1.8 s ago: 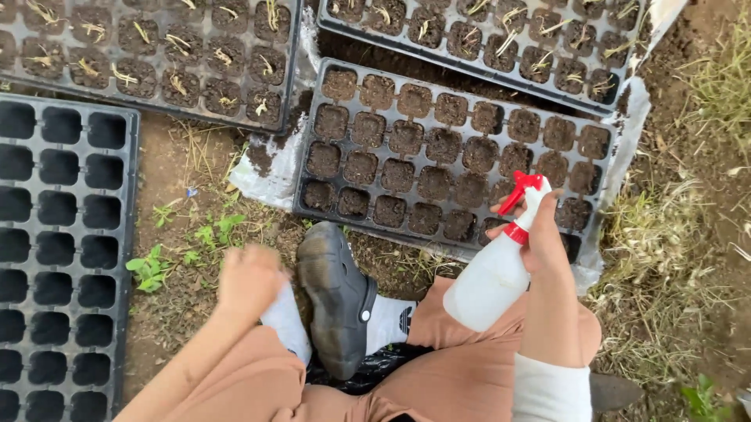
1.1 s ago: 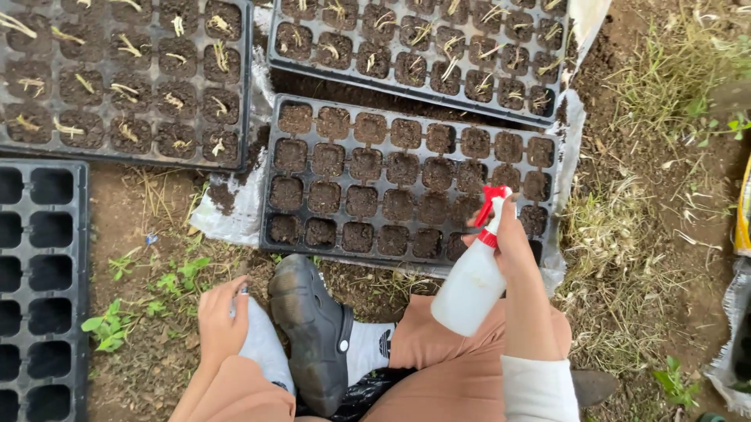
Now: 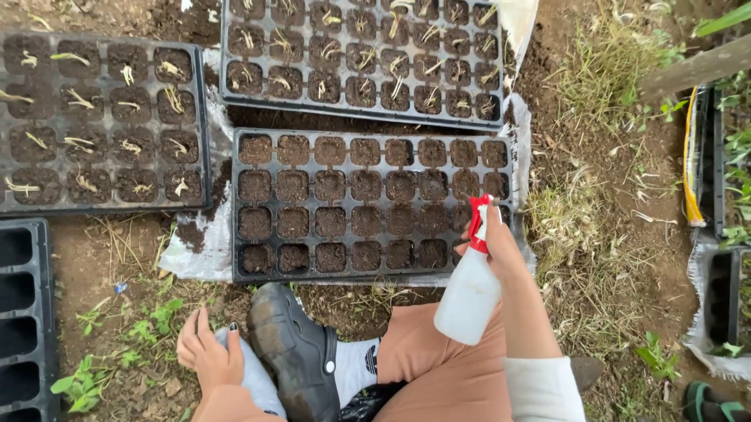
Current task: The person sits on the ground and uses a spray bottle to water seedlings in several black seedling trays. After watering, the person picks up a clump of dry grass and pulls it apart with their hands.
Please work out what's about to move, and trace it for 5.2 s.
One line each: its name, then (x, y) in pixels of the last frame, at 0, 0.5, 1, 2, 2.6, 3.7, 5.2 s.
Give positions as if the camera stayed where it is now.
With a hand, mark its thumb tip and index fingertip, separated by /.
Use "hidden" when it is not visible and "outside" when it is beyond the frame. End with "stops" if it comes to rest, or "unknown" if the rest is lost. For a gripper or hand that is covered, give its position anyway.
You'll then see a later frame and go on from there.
white spray bottle with red trigger: (471, 284) (470, 275) (480, 275) (509, 277) (509, 254) (500, 235) (461, 233)
right hand: (491, 204)/(464, 227) (494, 199)/(466, 222) (505, 199)/(474, 220) (527, 195)/(498, 220) (530, 170)/(499, 198) (510, 148)/(486, 180) (454, 149)/(438, 187)

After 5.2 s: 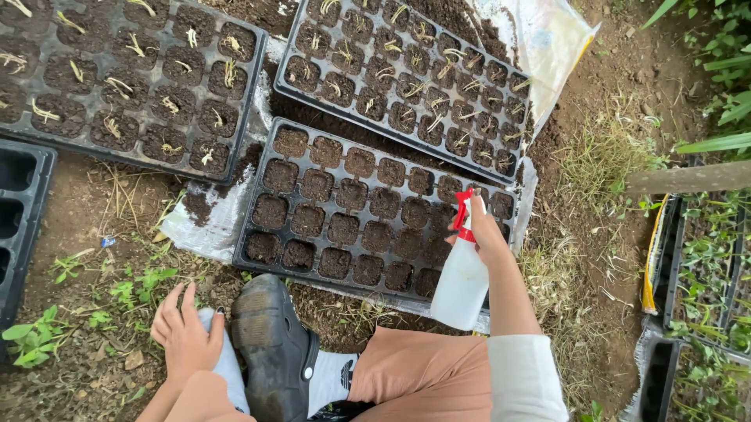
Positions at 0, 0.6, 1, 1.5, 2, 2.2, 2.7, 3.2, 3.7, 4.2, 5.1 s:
white spray bottle with red trigger: (462, 272) (460, 272) (447, 270) (443, 265) (442, 268) (434, 263) (424, 252) (417, 249) (407, 234) (408, 237) (376, 227)
right hand: (474, 194)/(450, 225) (478, 193)/(450, 221) (457, 188)/(429, 221) (445, 185)/(424, 218) (441, 182)/(421, 219) (429, 177)/(409, 212) (415, 165)/(399, 209) (398, 167)/(388, 208) (368, 148)/(372, 198) (366, 153)/(375, 201) (332, 144)/(340, 191)

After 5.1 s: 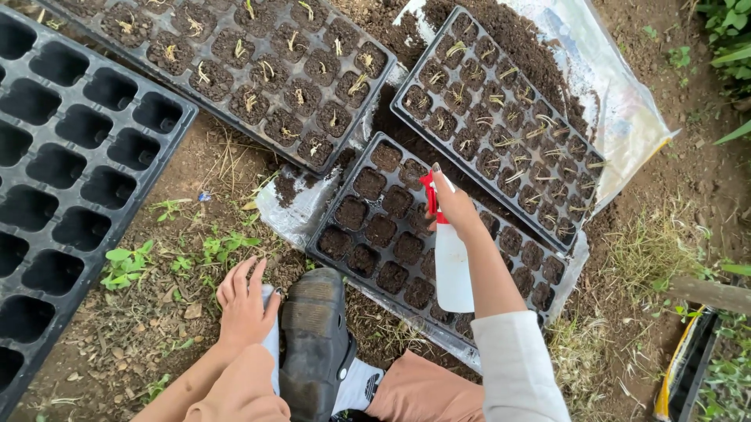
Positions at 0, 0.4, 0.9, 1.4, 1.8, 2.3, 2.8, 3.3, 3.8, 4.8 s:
white spray bottle with red trigger: (451, 254) (440, 254) (424, 245) (413, 246) (413, 249) (414, 263) (413, 268) (404, 291) (404, 297) (396, 317)
right hand: (435, 170)/(425, 213) (430, 170)/(419, 212) (413, 160)/(400, 201) (405, 160)/(395, 203) (404, 160)/(389, 202) (392, 178)/(387, 221) (389, 185)/(395, 219) (365, 213)/(372, 254) (361, 221)/(370, 262) (347, 252)/(360, 283)

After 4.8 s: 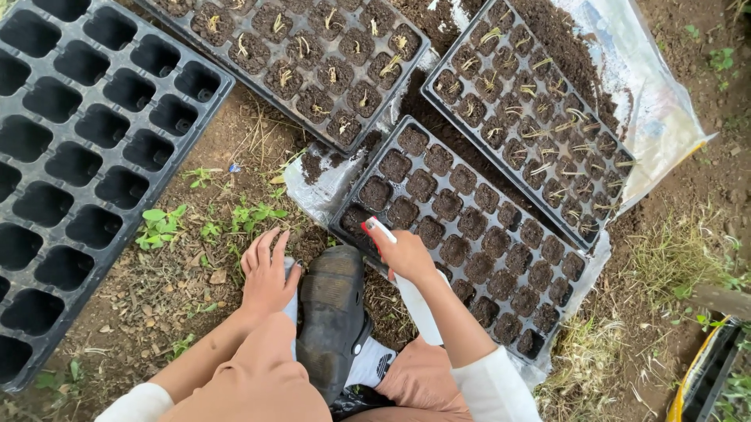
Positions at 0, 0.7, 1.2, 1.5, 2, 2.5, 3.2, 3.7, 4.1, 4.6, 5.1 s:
white spray bottle with red trigger: (414, 295) (450, 291) (461, 275) (464, 267) (464, 262) (469, 262) (467, 242) (457, 301) (443, 311) (442, 311) (442, 322)
right hand: (370, 228)/(380, 260) (420, 216)/(423, 254) (447, 194)/(442, 230) (444, 185)/(445, 220) (440, 185)/(435, 215) (439, 182)/(438, 217) (458, 159)/(454, 192) (406, 237)/(416, 262) (395, 249)/(404, 268) (386, 260)/(402, 260) (409, 254)/(410, 276)

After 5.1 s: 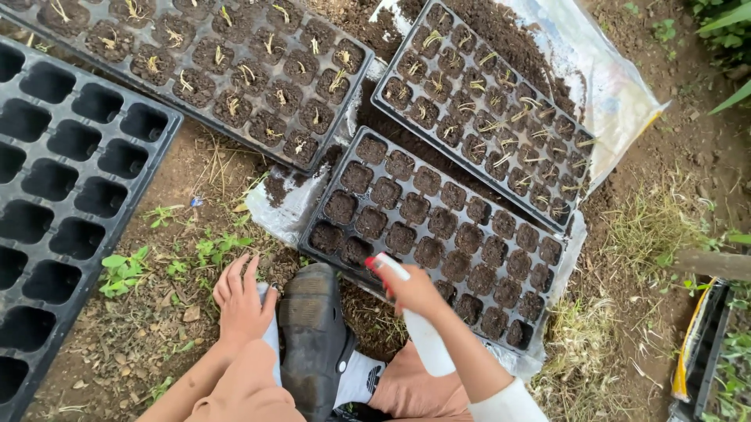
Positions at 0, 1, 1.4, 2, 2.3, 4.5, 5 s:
white spray bottle with red trigger: (421, 328) (454, 258) (458, 275) (455, 282) (455, 300) outside outside
right hand: (379, 264)/(386, 286) (447, 178)/(437, 211) (425, 197)/(426, 233) (424, 214)/(429, 244) (417, 233)/(421, 259) (563, 356)/(566, 354) (564, 342)/(566, 341)

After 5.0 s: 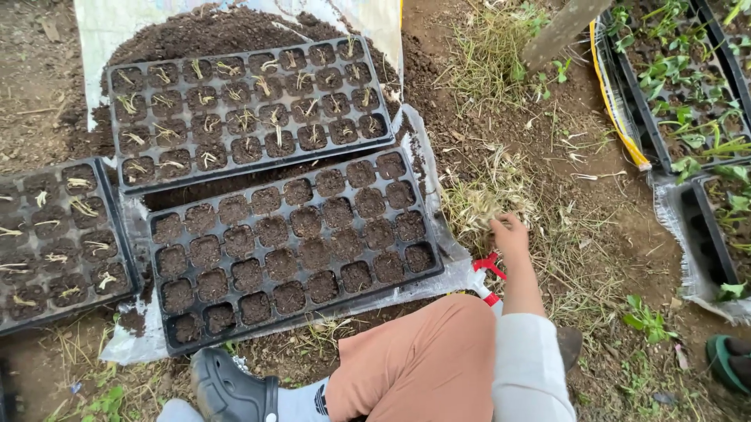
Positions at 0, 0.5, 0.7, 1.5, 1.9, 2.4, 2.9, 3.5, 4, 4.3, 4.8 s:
clump of dry grass: (487, 209) (524, 216) (586, 211) (314, 352) (322, 342) (312, 346) (330, 359) (371, 361) (330, 358) (332, 347) (326, 342)
right hand: (486, 221)/(490, 218) (578, 226)/(578, 217) (616, 226)/(627, 218) (335, 369)/(339, 345) (332, 368)/(330, 339) (331, 370)/(326, 362) (357, 361)/(354, 355) (391, 364)/(388, 351) (361, 356)/(361, 350) (361, 340)/(361, 337) (340, 341)/(337, 334)

